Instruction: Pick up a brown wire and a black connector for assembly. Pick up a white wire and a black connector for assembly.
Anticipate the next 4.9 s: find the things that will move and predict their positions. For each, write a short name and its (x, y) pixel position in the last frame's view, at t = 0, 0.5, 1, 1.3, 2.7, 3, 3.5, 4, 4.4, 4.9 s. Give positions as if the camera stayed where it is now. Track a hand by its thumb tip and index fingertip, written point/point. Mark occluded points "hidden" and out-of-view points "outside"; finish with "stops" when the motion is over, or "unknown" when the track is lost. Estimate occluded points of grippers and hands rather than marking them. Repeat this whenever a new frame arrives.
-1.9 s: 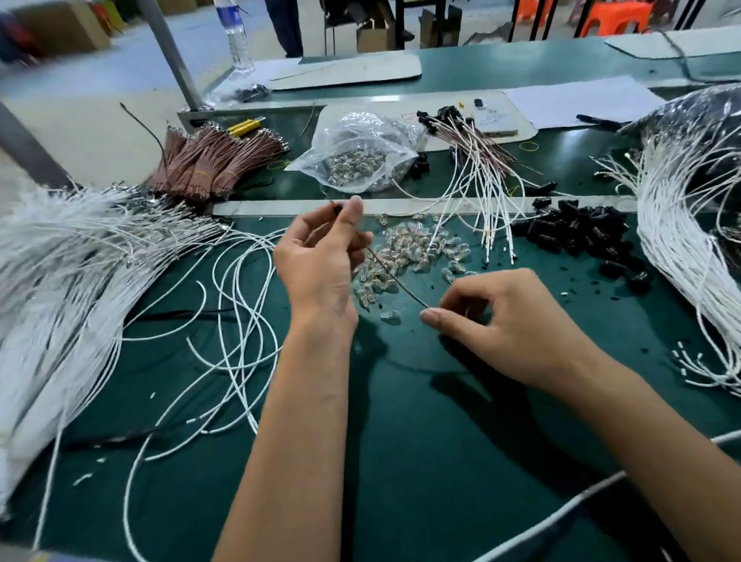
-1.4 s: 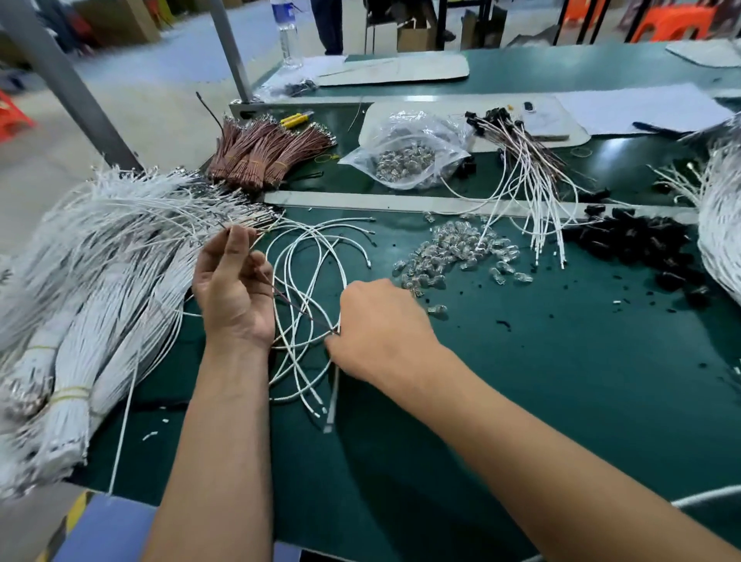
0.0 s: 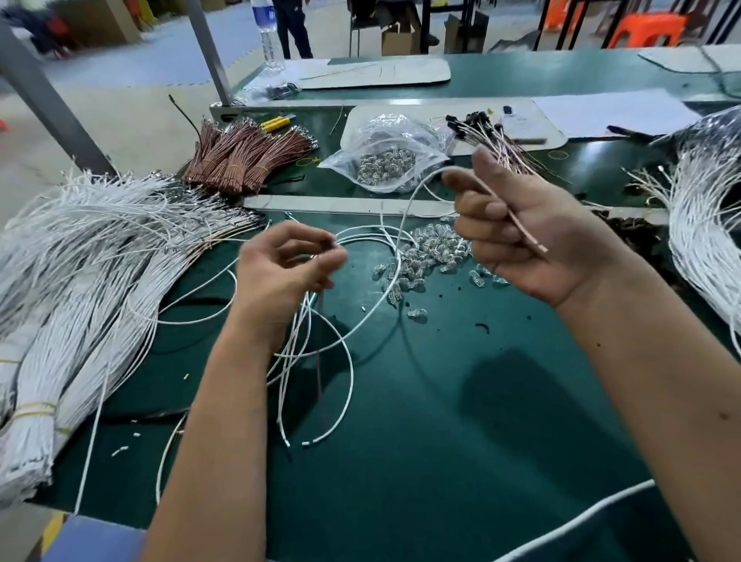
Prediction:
short brown wire: (320, 330) (375, 325) (356, 312) (398, 319) (459, 345) (456, 349) (456, 352) (474, 340) (483, 335) (465, 347)
long white wire: (405, 214) (438, 193) (603, 106) (616, 195) (651, 211) (655, 216) stops
black connector socket: hidden hidden hidden hidden (529, 270) (530, 264) (533, 262) (555, 259) (546, 255) (550, 261)
left hand: (346, 258)/(331, 247) (376, 269)/(364, 260) (334, 264)/(324, 256) (411, 224)/(396, 216) (540, 292)/(518, 256) (541, 284)/(518, 249) (548, 283)/(521, 249) (549, 271)/(546, 262) (522, 243)/(551, 253) (542, 271)/(549, 256)
right hand: (476, 156)/(446, 184) (504, 185)/(491, 192) (677, 126)/(671, 119) (620, 188)/(605, 189) (598, 233)/(601, 226) (611, 231)/(613, 225) (617, 230)/(623, 226) (615, 229)/(620, 226) stops

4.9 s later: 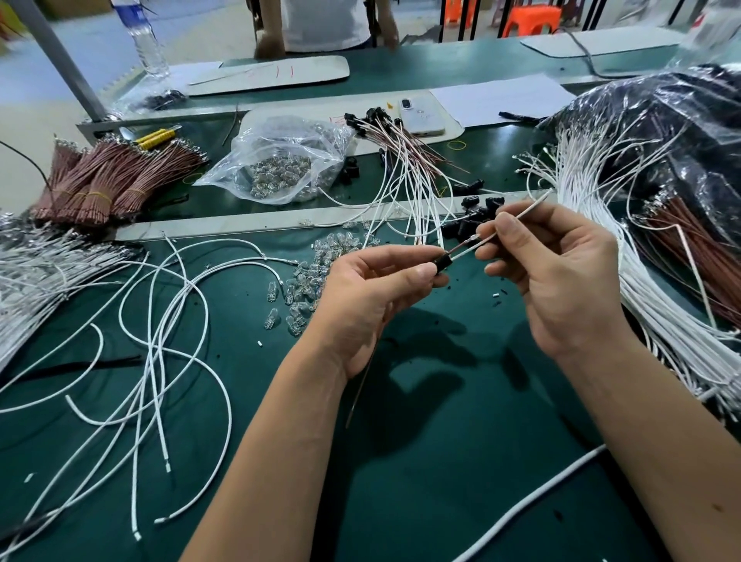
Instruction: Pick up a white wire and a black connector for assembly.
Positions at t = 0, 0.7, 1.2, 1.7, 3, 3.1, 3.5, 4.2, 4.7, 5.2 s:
short brown wire: (368, 371) (358, 377) (351, 385) (394, 366) (425, 368) (409, 369) (396, 365) (402, 351) (406, 363) (404, 360)
long white wire: (536, 203) (525, 207) (526, 212) (490, 207) (424, 304) (418, 321) (432, 341) (443, 396) (460, 456) (439, 451)
black connector socket: (441, 263) (438, 266) (437, 265) (430, 244) (411, 245) (399, 238) (409, 249) (391, 241) (422, 251) (422, 247)
left hand: (435, 275)/(441, 258) (442, 283)/(435, 262) (437, 282)/(425, 261) (436, 262)/(415, 248) (405, 246)/(411, 247) (392, 236)/(401, 238) (403, 245)/(406, 249) (385, 237)/(391, 241) (415, 250)/(419, 246) (414, 250)/(422, 241)
right hand: (497, 218)/(498, 217) (496, 216)/(495, 242) (494, 213)/(465, 247) (420, 286)/(413, 288) (432, 330)/(441, 336) (429, 355)/(438, 362) (406, 280)/(407, 320) (404, 295)/(418, 323) (428, 343)/(449, 363) (415, 352)/(438, 374)

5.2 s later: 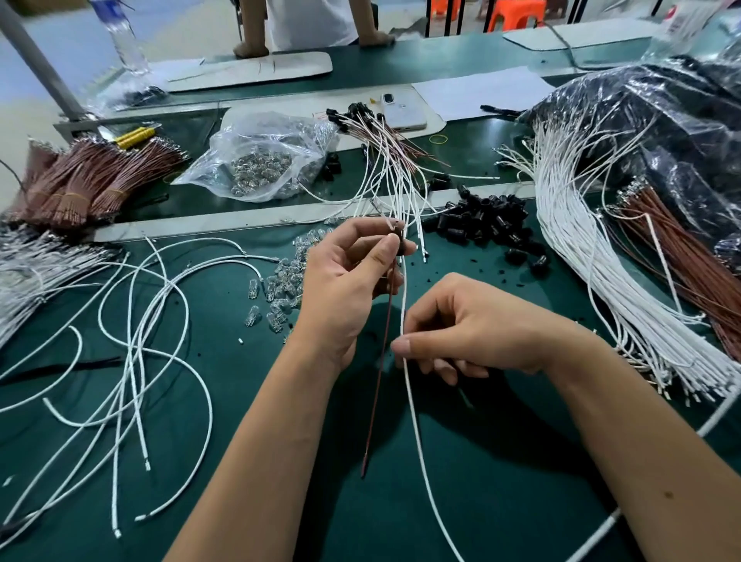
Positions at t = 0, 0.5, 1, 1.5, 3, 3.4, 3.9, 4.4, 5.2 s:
short brown wire: (383, 353) (379, 359) (353, 365) (384, 350) (392, 347) (385, 351) (383, 355) (392, 351) (385, 353)
long white wire: (417, 440) (398, 422) (356, 423) (363, 420) (378, 403) (376, 407) (368, 408) (357, 411) (360, 417)
black connector socket: (398, 241) (406, 246) (428, 272) (435, 276) (408, 242) (418, 251) (420, 247) (421, 257) (423, 262)
left hand: (391, 244)/(398, 236) (402, 254)/(408, 237) (418, 270)/(416, 253) (427, 273)/(438, 235) (414, 255)/(405, 228) (427, 264)/(416, 233) (426, 261)/(417, 233) (415, 260)/(418, 239) (419, 263)/(418, 250)
right hand: (393, 345)/(416, 366) (393, 318)/(415, 347) (440, 241)/(422, 236) (450, 245)/(437, 253) (414, 270)/(413, 276) (410, 274)/(409, 286) (414, 279)/(409, 282) (417, 288)/(422, 289) (409, 302)/(424, 297)

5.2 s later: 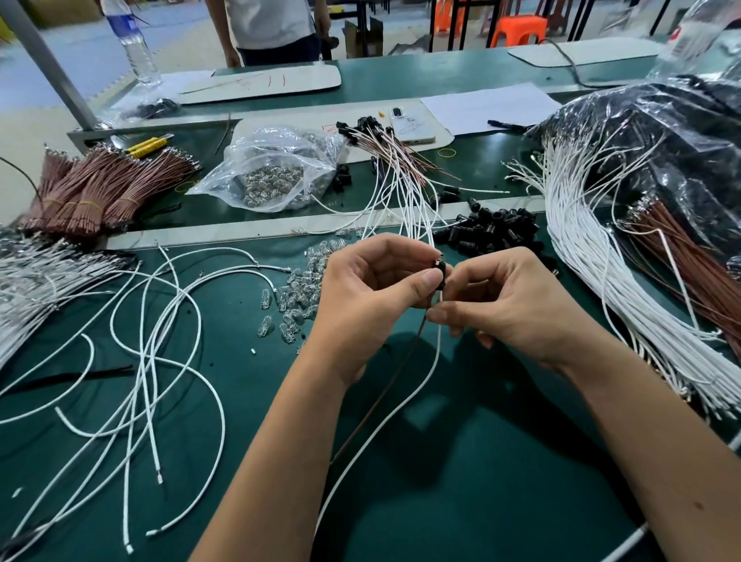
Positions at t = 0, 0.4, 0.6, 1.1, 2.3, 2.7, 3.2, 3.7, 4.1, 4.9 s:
short brown wire: (401, 366) (399, 369) (400, 370) (402, 375) (405, 370) (397, 370) (402, 373) (384, 374) (389, 363) (422, 367)
long white wire: (376, 431) (375, 436) (372, 441) (395, 443) (402, 436) (401, 439) (417, 439) stops
black connector socket: (439, 275) (430, 283) (431, 282) (429, 282) (432, 276) (432, 280) (423, 271) (433, 277) (430, 277) (426, 277)
left hand: (435, 276)/(434, 263) (428, 267)/(422, 275) (426, 264)/(422, 272) (432, 263)/(424, 270) (440, 298)/(419, 258) (444, 304)/(421, 260) (437, 294)/(407, 257) (433, 297)/(410, 268) (431, 295)/(410, 278) (430, 293)/(408, 276)
right hand: (426, 315)/(440, 310) (424, 320)/(440, 318) (426, 319)/(443, 319) (428, 304)/(431, 315) (436, 297)/(434, 288) (434, 297)/(432, 290) (430, 288)/(429, 274) (425, 289)/(429, 275) stops

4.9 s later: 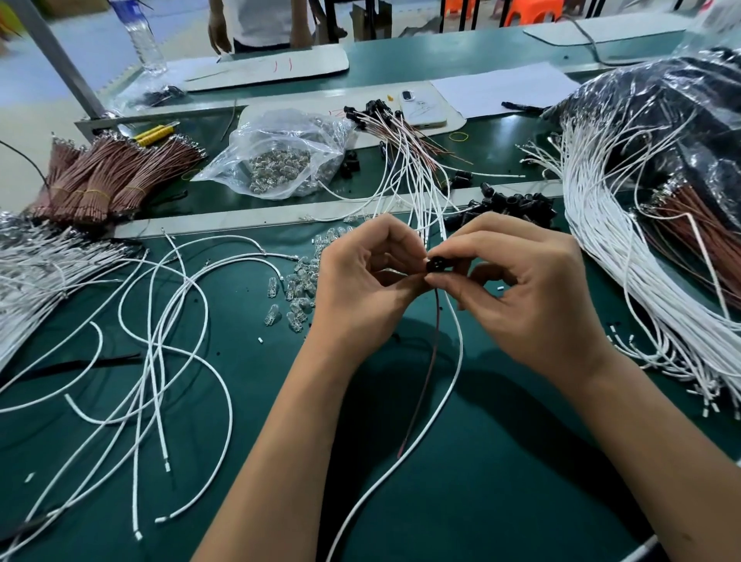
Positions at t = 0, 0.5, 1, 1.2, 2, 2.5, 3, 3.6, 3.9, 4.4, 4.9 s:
short brown wire: (433, 357) (431, 360) (425, 360) (430, 367) (419, 355) (423, 353) (427, 359) (429, 362) (426, 358) (422, 359) (440, 371)
long white wire: (426, 431) (422, 433) (446, 433) (475, 438) (452, 431) (461, 419) (461, 416) (473, 415) (468, 417) (470, 419) (491, 414)
black connector socket: (438, 264) (436, 266) (448, 247) (448, 252) (435, 260) (435, 258) (436, 257) (436, 259) (437, 259) (439, 259) (432, 238)
left hand: (441, 281)/(418, 263) (440, 281)/(419, 265) (439, 290)/(426, 269) (443, 296)/(430, 270) (432, 275)/(410, 264) (436, 277)/(415, 259) (446, 272)/(431, 252) (447, 271)/(435, 250) (446, 274)/(432, 250) (448, 274)/(437, 251) (440, 258)/(428, 243)
right hand: (434, 271)/(438, 260) (433, 271)/(434, 257) (442, 256)/(445, 250) (452, 252)/(449, 259) (434, 269)/(431, 251) (437, 264)/(431, 251) (439, 269)/(443, 257) (449, 260)/(440, 259) (449, 263)/(438, 260) (446, 270)/(438, 268) (424, 270)/(427, 289)

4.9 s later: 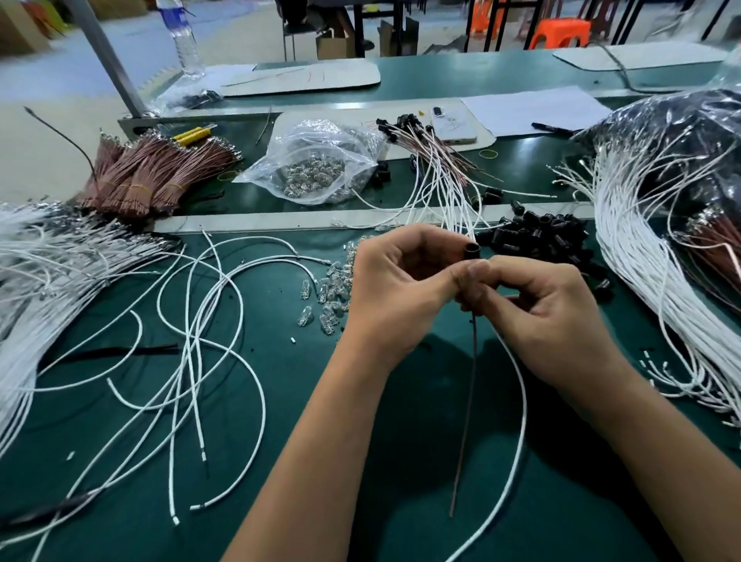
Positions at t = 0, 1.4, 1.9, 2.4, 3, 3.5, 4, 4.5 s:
short brown wire: (472, 382) (401, 368) (403, 362) (384, 384) (369, 401) hidden hidden hidden
long white wire: (523, 429) (482, 435) (488, 439) (489, 444) (464, 446) (446, 449) (435, 451) (426, 450)
black connector socket: (471, 251) (451, 272) (455, 276) (457, 281) (457, 292) (456, 302) (465, 306) (467, 303)
small clear bulb: hidden (487, 247) (470, 273) (472, 279) hidden hidden hidden hidden
left hand: (478, 271)/(466, 256) (454, 294)/(453, 270) (463, 298)/(459, 272) (464, 301)/(465, 276) (463, 307)/(463, 287) (463, 318)/(456, 302) (468, 318)/(464, 306) (469, 316)/(461, 305)
right hand: (461, 282)/(462, 301) (493, 244)/(490, 247) (480, 270)/(483, 270) (473, 280)/(478, 281) (470, 291)/(479, 297) (466, 297)/(479, 306) (472, 299)/(482, 308) (475, 300)/(487, 308)

